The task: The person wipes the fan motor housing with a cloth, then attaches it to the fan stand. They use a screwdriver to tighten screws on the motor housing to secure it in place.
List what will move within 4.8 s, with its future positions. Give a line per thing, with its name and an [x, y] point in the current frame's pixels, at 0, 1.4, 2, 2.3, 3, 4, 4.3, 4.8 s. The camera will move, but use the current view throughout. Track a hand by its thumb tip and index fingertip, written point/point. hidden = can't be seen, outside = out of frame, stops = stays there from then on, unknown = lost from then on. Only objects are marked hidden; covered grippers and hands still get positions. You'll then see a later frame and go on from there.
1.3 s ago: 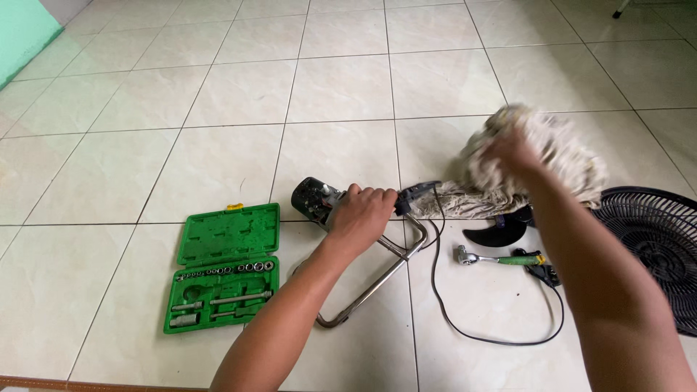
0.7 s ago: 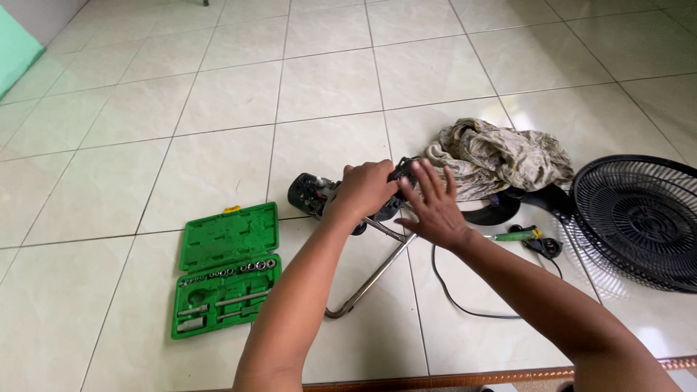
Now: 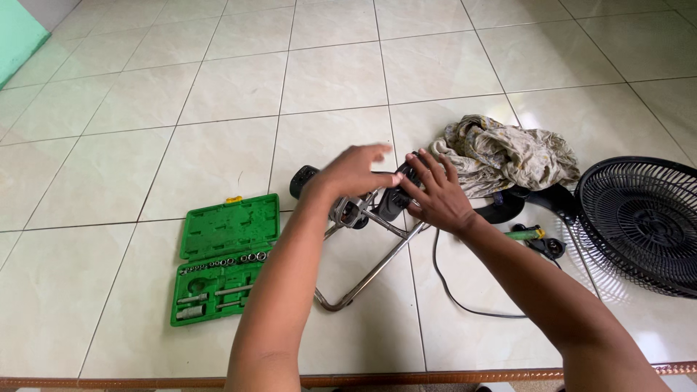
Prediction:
fan motor on metal stand: [359, 226] [357, 219] [360, 220] [366, 218] [361, 219] [363, 208] [362, 211] [374, 208]
black front motor cover: [401, 187] [420, 203] [427, 207] [416, 196] [390, 188] [387, 172] [387, 176] [391, 166]
left hand: [397, 181]/[390, 149] [353, 219]/[359, 167] [360, 215]/[363, 166] [366, 213]/[365, 162] [323, 146]/[319, 127] [333, 193]/[300, 170] [336, 196]/[321, 183] [351, 239]/[342, 242]
right hand: [407, 208]/[399, 173] [434, 242]/[409, 182] [446, 244]/[413, 190] [411, 230]/[415, 170] [380, 222]/[418, 161] [374, 210]/[416, 155] [373, 214]/[418, 157] [387, 203]/[412, 145]

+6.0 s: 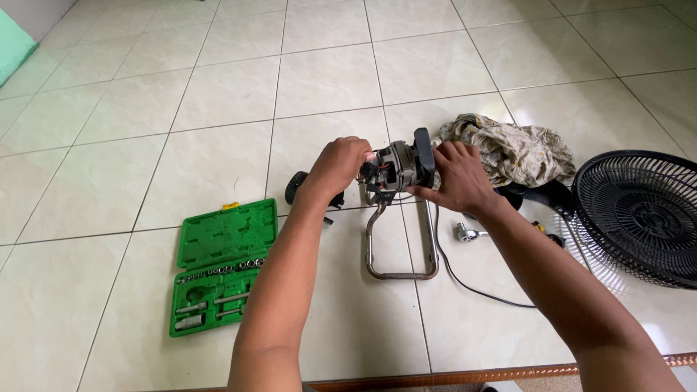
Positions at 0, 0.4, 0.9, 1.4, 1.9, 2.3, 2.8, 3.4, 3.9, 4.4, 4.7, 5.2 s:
black cylindrical motor housing: [302, 188] [302, 188] [302, 188] [302, 188] [302, 188] [302, 188] [302, 188] [302, 188] [302, 188] [302, 188] [302, 188] [319, 196]
left hand: [374, 151]/[366, 157] [373, 150]/[367, 153] [372, 146]/[365, 151] [370, 152]/[366, 155] [372, 153]/[370, 158] [376, 153]/[367, 155] [370, 137]/[365, 137] [366, 142]/[367, 134] [372, 143]/[368, 147] [370, 146]/[368, 149] [352, 140]/[342, 133] [318, 185]/[281, 194]
right hand: [409, 193]/[427, 152] [410, 193]/[428, 155] [408, 194]/[429, 167] [410, 192]/[427, 156] [410, 195]/[427, 160] [411, 196]/[427, 164] [407, 196]/[430, 163] [408, 190]/[433, 140] [411, 195]/[428, 147] [410, 195]/[428, 148] [409, 196]/[425, 150] [414, 196]/[430, 143]

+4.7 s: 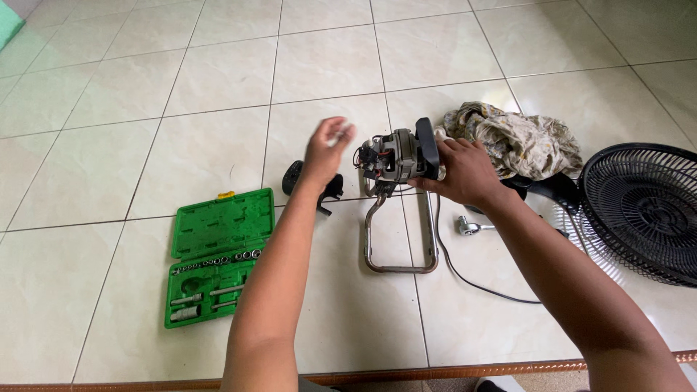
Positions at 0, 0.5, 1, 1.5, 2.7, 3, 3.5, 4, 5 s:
black cylindrical motor housing: [301, 179] [318, 187] [325, 195] [321, 176] [343, 158] [353, 162] [372, 160] stops
left hand: [352, 129]/[341, 123] [317, 176]/[280, 184] [325, 183]/[298, 185] [300, 165]/[312, 175] [337, 143]/[316, 158] [353, 151]/[327, 148] [365, 178]/[336, 141] [370, 172]/[335, 133] [371, 167]/[339, 125]
right hand: [411, 187]/[427, 140] [415, 187]/[432, 133] [417, 183]/[428, 143] [428, 184]/[437, 163] [413, 187]/[438, 151] [410, 184]/[434, 153] [416, 177]/[437, 153] [425, 152]/[433, 157] [423, 144]/[435, 158]

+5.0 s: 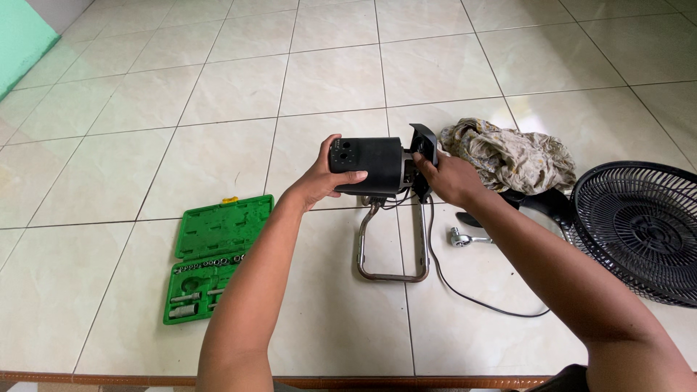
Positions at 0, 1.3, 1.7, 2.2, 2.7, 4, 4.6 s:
right hand: [415, 156]/[429, 170] [410, 162]/[427, 163] [420, 159]/[430, 162] [413, 161]/[428, 167] [412, 160]/[427, 162] [409, 160]/[423, 155] [414, 178]/[437, 151]

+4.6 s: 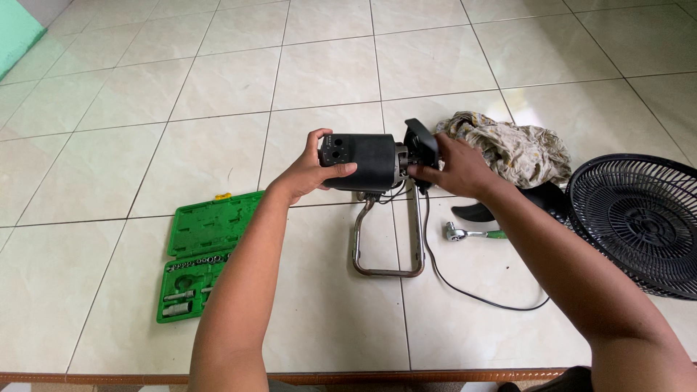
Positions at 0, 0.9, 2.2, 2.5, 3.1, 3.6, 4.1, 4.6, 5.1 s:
black cylindrical motor housing: [357, 162] [368, 162] [374, 161] stops
black front motor cover: [421, 150] [423, 151] [417, 153] [415, 156] [418, 155] [433, 153] [435, 157] [436, 153] [430, 154]
left hand: [354, 168]/[329, 132] [367, 167]/[333, 127] [383, 171]/[341, 130] [378, 169]/[345, 131] [373, 172]/[343, 133] [369, 170]/[345, 134] [379, 169]/[346, 132] [371, 169]/[344, 136] [374, 177]/[346, 130]
right hand: [409, 173]/[432, 146] [411, 157]/[422, 158] [410, 153]/[425, 170] [406, 158]/[420, 167] [411, 154]/[423, 163] [423, 192]/[434, 155] [424, 196]/[436, 153] [419, 184]/[436, 151] [415, 186]/[430, 155]

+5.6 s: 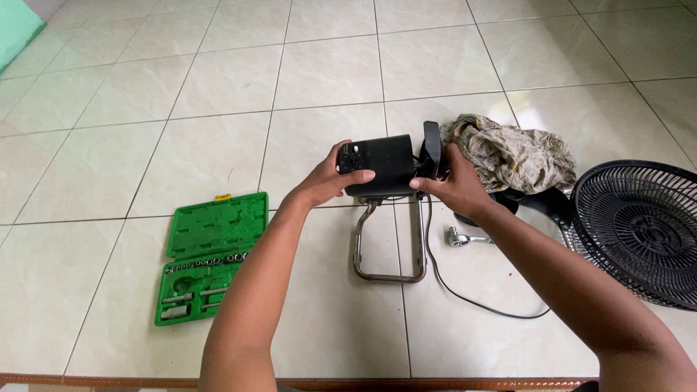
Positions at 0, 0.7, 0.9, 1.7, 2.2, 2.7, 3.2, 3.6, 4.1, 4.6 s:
fan motor on metal stand: [389, 209] [389, 209] [389, 209] [389, 209] [389, 209] [389, 209] [389, 209] [393, 211] [384, 213] [337, 223]
black cylindrical motor housing: [376, 166] [378, 163] [377, 165] [379, 165] [384, 168] [383, 167] [385, 168] [380, 161] [366, 158] [321, 156]
black front motor cover: [430, 152] [429, 154] [427, 154] [438, 157] [433, 158] [432, 158] [435, 159] [446, 162] [435, 169] [332, 202]
left hand: [372, 179]/[349, 143] [374, 181]/[349, 135] [375, 182]/[353, 133] [375, 186]/[347, 131] [385, 198]/[377, 139] [387, 200]/[357, 125] [385, 197]/[371, 140] [414, 193]/[392, 138] [397, 186]/[391, 141] [319, 186]/[316, 134]
right hand: [409, 185]/[434, 157] [415, 188]/[432, 153] [412, 188]/[429, 156] [424, 186]/[437, 150] [427, 166]/[434, 159] [421, 169]/[432, 158] [423, 162]/[433, 156] [436, 182]/[448, 147] [426, 208]/[429, 150] [336, 227]/[356, 174]

